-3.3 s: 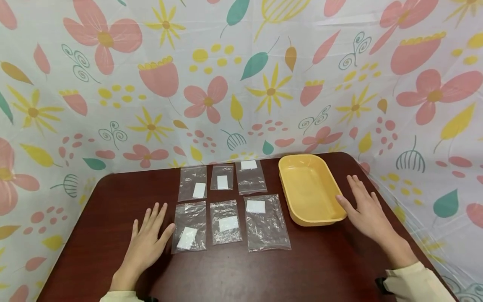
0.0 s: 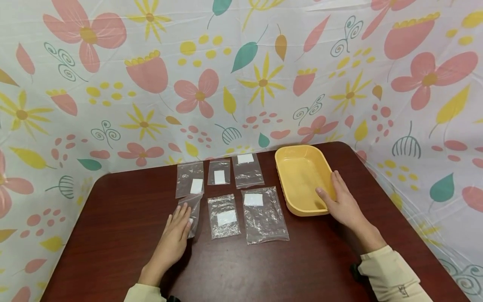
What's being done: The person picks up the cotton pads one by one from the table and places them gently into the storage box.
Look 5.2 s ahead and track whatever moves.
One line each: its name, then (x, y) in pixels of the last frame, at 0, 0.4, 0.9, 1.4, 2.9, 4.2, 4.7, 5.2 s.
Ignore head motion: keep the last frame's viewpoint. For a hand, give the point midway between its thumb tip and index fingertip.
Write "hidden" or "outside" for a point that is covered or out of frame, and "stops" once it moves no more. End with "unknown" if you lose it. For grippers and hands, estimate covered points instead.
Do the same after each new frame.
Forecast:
clear zip bag with cotton pad: (191, 213) (197, 208) (214, 200) (243, 188) (305, 182) (306, 181) (308, 182) (304, 189)
left hand: (199, 215) (204, 210) (222, 201) (247, 190) (312, 181) (324, 188) (325, 188) (314, 189)

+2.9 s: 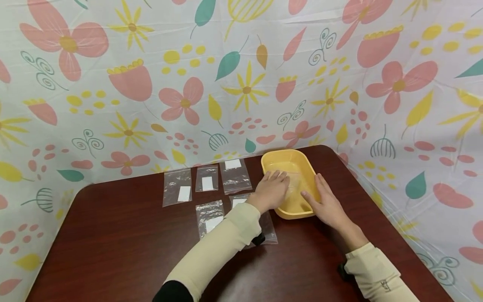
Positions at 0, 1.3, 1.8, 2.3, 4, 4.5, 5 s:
left hand: (298, 183) (310, 189) (310, 190) (300, 191) (223, 217) stops

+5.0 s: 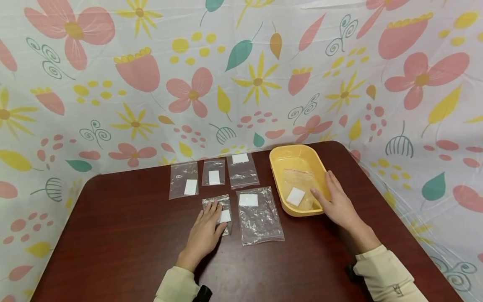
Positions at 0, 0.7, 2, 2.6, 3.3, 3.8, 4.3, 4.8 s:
small clear zip bag with cotton pad: (220, 215) (219, 212) (219, 206) (228, 202) (259, 190) (284, 188) (300, 184) (303, 186)
left hand: (232, 213) (229, 213) (229, 207) (237, 201) (269, 192) (294, 186) (310, 183) (313, 184)

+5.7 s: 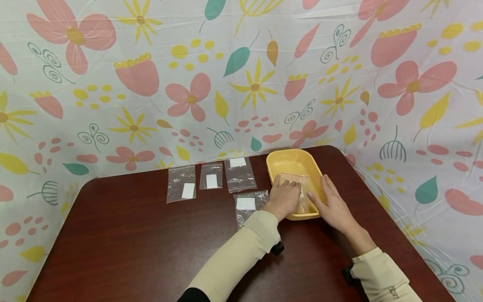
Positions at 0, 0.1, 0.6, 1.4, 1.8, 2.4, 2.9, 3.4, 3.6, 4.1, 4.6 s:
large clear zip bag with cotton pad: (250, 211) (250, 211) (250, 211) (250, 211) (250, 211) (257, 217) stops
left hand: (309, 191) (309, 191) (307, 192) (273, 210) (269, 217) (266, 213) (266, 210) (262, 210) stops

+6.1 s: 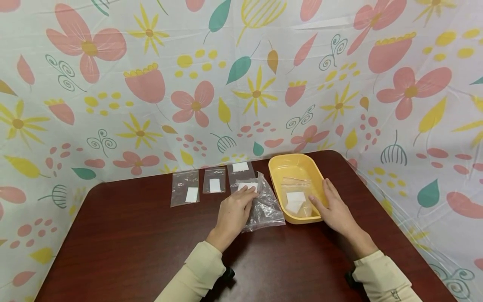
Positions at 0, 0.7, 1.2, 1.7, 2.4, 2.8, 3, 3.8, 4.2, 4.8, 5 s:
large clear zip bag with cotton pad: (261, 204) (281, 201) (300, 193) (301, 191) (302, 192) (301, 192) (301, 192) (296, 191) stops
left hand: (263, 196) (283, 190) (302, 183) (304, 182) (302, 187) (303, 186) (305, 187) (266, 193) (227, 197) (192, 203) (188, 203)

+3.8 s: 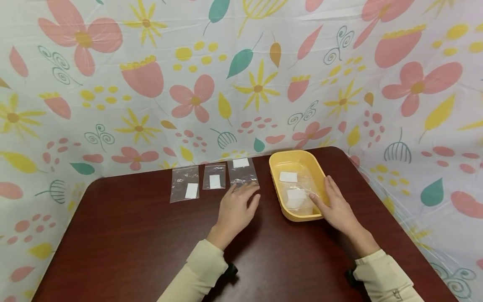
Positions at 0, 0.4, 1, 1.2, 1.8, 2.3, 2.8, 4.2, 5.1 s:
left hand: (267, 191) (227, 195) (192, 201) (188, 200) (188, 193) (196, 184) (203, 181) (201, 184) (200, 185)

